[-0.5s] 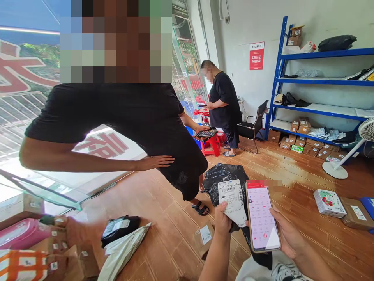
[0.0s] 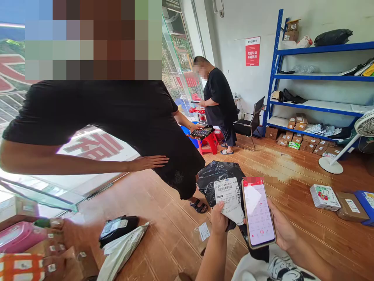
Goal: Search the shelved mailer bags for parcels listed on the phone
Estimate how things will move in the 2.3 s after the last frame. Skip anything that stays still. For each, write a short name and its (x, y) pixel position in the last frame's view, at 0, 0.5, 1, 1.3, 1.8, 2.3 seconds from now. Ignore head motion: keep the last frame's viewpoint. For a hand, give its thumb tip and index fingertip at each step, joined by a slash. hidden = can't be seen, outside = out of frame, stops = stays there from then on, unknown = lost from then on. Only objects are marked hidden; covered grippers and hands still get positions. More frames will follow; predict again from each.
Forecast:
black plastic mailer bag with white label: (223, 195) (225, 197) (229, 202) (236, 211) (240, 198) (237, 193)
smartphone: (258, 212) (258, 215) (262, 208) (277, 194) (287, 190) (283, 187)
right hand: (262, 199)/(248, 204) (262, 200)/(248, 205) (267, 195)/(254, 200) (281, 185)/(272, 187) (293, 182)/(283, 179) (289, 180)/(279, 180)

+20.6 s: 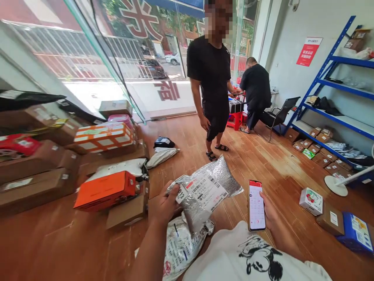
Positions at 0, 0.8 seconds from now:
smartphone: (257, 205) (233, 212)
silver bubble mailer with white label: (206, 191) (209, 180)
left hand: (178, 184)/(175, 189) (200, 176)/(199, 178)
right hand: (256, 193)/(252, 199) (232, 189)/(223, 192)

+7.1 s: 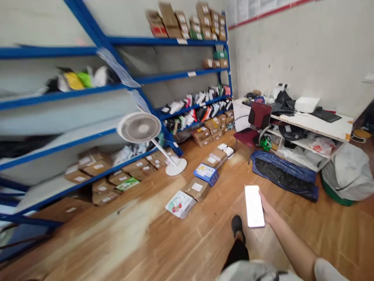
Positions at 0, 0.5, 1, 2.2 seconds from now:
smartphone: (254, 206) (240, 151) (234, 126) (212, 110)
right hand: (254, 192)/(252, 204) (238, 144)/(239, 147) unknown

